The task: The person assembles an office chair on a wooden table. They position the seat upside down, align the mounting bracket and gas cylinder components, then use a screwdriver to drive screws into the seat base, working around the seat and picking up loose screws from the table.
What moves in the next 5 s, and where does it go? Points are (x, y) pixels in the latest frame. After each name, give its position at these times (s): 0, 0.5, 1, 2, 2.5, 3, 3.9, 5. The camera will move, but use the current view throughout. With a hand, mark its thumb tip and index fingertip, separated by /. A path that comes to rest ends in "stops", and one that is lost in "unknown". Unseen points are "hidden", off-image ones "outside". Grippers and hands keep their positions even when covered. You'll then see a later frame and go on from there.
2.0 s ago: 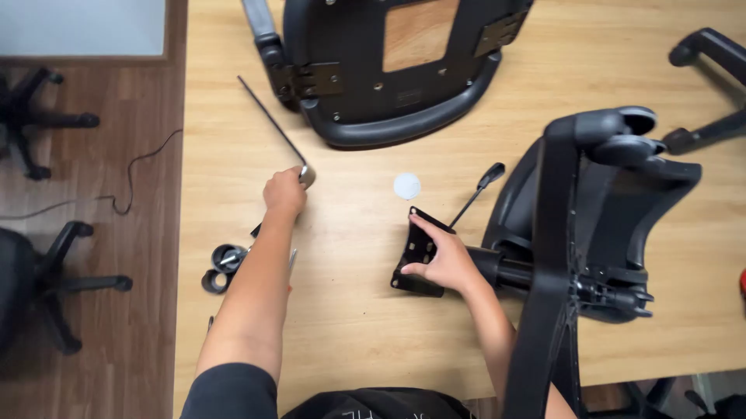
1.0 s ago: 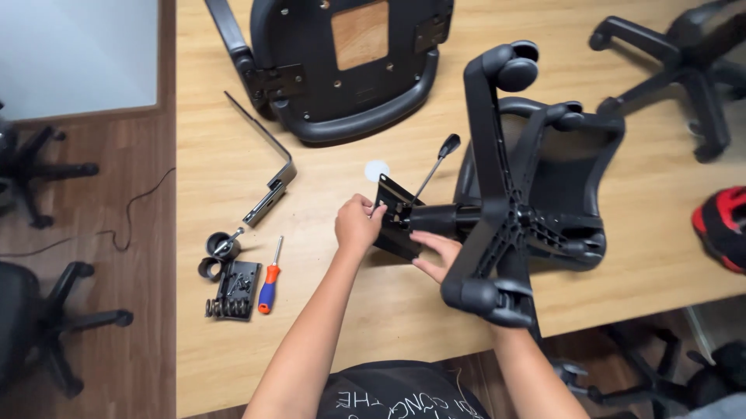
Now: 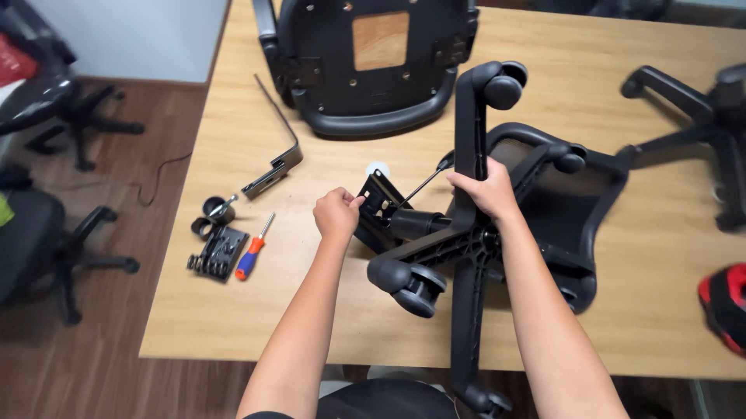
five-leg chair base with gas cylinder and mounting plate: (466, 236) (463, 252) (460, 266) (430, 290) (417, 270) (405, 270) (395, 259) (475, 214)
left hand: (362, 199)/(350, 204) (412, 231)/(443, 247) (425, 237)/(446, 260) (370, 227)/(391, 219) (379, 191)/(383, 190) (402, 201)/(398, 194) (422, 188)/(400, 173) (535, 194)/(535, 166)
right hand: (450, 175)/(458, 171) (452, 195)/(455, 194) (476, 227)/(482, 217) (503, 272)/(503, 245) (498, 258)/(494, 233) (504, 245)/(480, 235) (389, 275)/(394, 212) (487, 245)/(488, 235)

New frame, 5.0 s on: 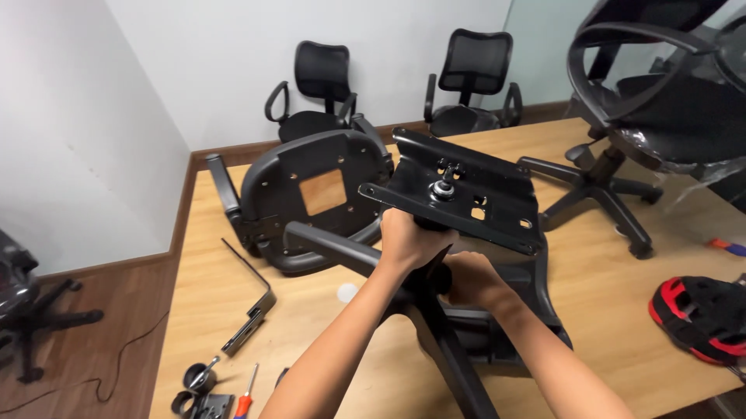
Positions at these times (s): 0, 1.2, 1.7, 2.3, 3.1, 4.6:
five-leg chair base with gas cylinder and mounting plate: (425, 262) (483, 127) (459, 144) (447, 171) (446, 167) (448, 157)
left hand: (454, 227)/(446, 208) (508, 87)/(501, 72) (456, 99)/(469, 100) (436, 125)/(449, 127) (428, 203)/(414, 197) (365, 291)/(357, 284)
right hand: (448, 290)/(446, 282) (482, 145)/(489, 135) (456, 162)/(466, 146) (452, 198)/(461, 190) (467, 203)/(470, 191) (388, 274)/(386, 262)

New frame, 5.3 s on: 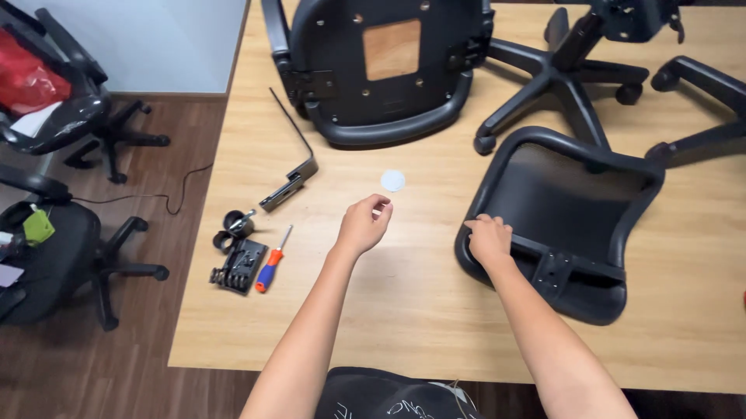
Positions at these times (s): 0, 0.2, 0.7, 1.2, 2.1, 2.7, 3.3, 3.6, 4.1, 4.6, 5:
black mesh chair backrest: (562, 219) (558, 220) (584, 231) (584, 224) stops
black chair seat with armrests: (388, 58) (388, 58) (388, 58) (388, 58) (375, 19) (388, 23) (386, 37) (382, 64) (377, 119) (375, 167) (378, 205)
L-shaped metal bracket: (308, 165) (308, 165) (308, 165) (302, 150) (291, 158) (249, 164) stops
left hand: (390, 207)/(388, 204) (434, 210)/(432, 205) (426, 206)/(424, 203) (305, 161)/(296, 154) (277, 165)/(278, 166) (298, 19)/outside outside (337, 22)/outside (327, 85)/(337, 56) (324, 137)/(334, 107) (332, 173)/(339, 136)
right hand: (474, 235)/(469, 223) (495, 231)/(482, 225) (509, 227)/(507, 224) (368, 105)/(370, 84) (312, 0)/outside outside outside (404, 32)/outside (396, 94)/(416, 56) (396, 151)/(419, 113) (401, 191)/(429, 154)

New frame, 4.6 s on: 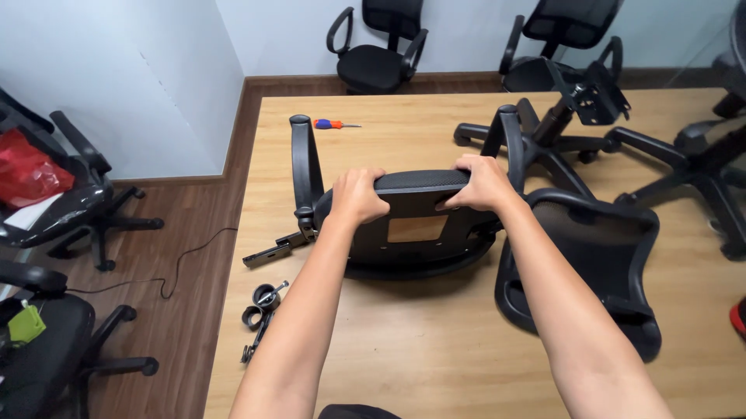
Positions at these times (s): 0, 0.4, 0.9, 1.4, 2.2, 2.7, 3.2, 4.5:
black chair seat with armrests: (414, 223) (421, 254) (432, 268) (429, 254) (432, 245) stops
orange and blue screwdriver: (303, 320) (303, 320) (303, 320) (303, 320) (303, 320) (296, 309) (317, 308) (345, 323)
left hand: (378, 201)/(384, 177) (391, 230)/(393, 199) (398, 243)/(408, 216) (399, 247)/(385, 194) (254, 298)/(253, 296) (238, 282)/(240, 279) (289, 276)/(292, 275) (356, 306)/(349, 284)
right hand: (441, 207)/(455, 176) (453, 239)/(469, 208) (468, 253)/(479, 217) (461, 227)/(470, 191) (277, 302)/(289, 300) (289, 313)/(302, 319) (318, 312)/(312, 308) (347, 318)/(335, 320)

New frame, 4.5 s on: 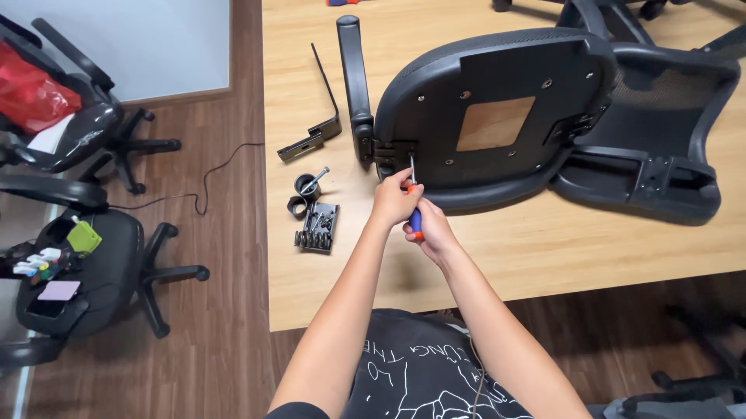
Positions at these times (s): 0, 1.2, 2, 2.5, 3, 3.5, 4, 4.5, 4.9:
orange and blue screwdriver: (415, 200) (427, 190) (419, 194) (414, 192) (413, 192) (412, 197) (407, 195) (401, 195) (400, 200)
left hand: (421, 187)/(410, 168) (430, 179)/(425, 167) (420, 178)/(422, 176) (418, 177)/(419, 176) (418, 176)/(414, 173) (413, 180)/(410, 174) (412, 176)/(411, 177) (408, 181)/(411, 179) (415, 189)/(404, 186)
right hand: (417, 195)/(404, 199) (422, 193)/(416, 197) (426, 190)/(412, 193) (420, 188)/(407, 195) (419, 191)/(405, 194) (417, 195)/(401, 199) (413, 194)/(398, 200) (412, 195)/(396, 200) (397, 199)/(394, 207)

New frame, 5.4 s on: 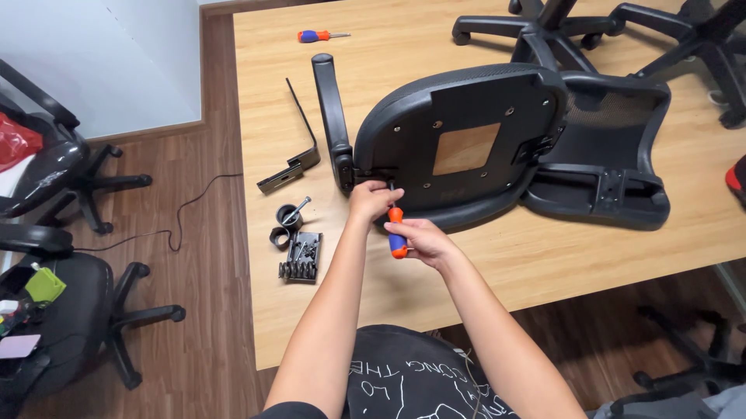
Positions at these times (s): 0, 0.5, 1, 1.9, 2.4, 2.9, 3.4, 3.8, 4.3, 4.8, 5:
orange and blue screwdriver: (395, 220) (393, 223) (397, 234) (345, 252) (363, 231) (376, 221) (382, 222) (416, 216) (505, 206) (540, 188) (542, 182)
left hand: (402, 194)/(390, 190) (393, 181)/(384, 187) (379, 186)/(382, 190) (297, 240)/(294, 235) (300, 249)/(304, 243) (322, 208)/(317, 206) (382, 195)/(376, 187) (416, 189)/(405, 174) (500, 183)/(486, 167) (531, 168)/(519, 154) (528, 163)/(515, 151)
right hand: (388, 225)/(386, 229) (395, 223)/(387, 226) (389, 243)/(393, 241) (345, 258)/(346, 263) (367, 227)/(360, 236) (380, 215)/(370, 226) (386, 214)/(374, 225) (423, 211)/(407, 216) (516, 203)/(492, 203) (551, 183)/(527, 185) (552, 179)/(528, 182)

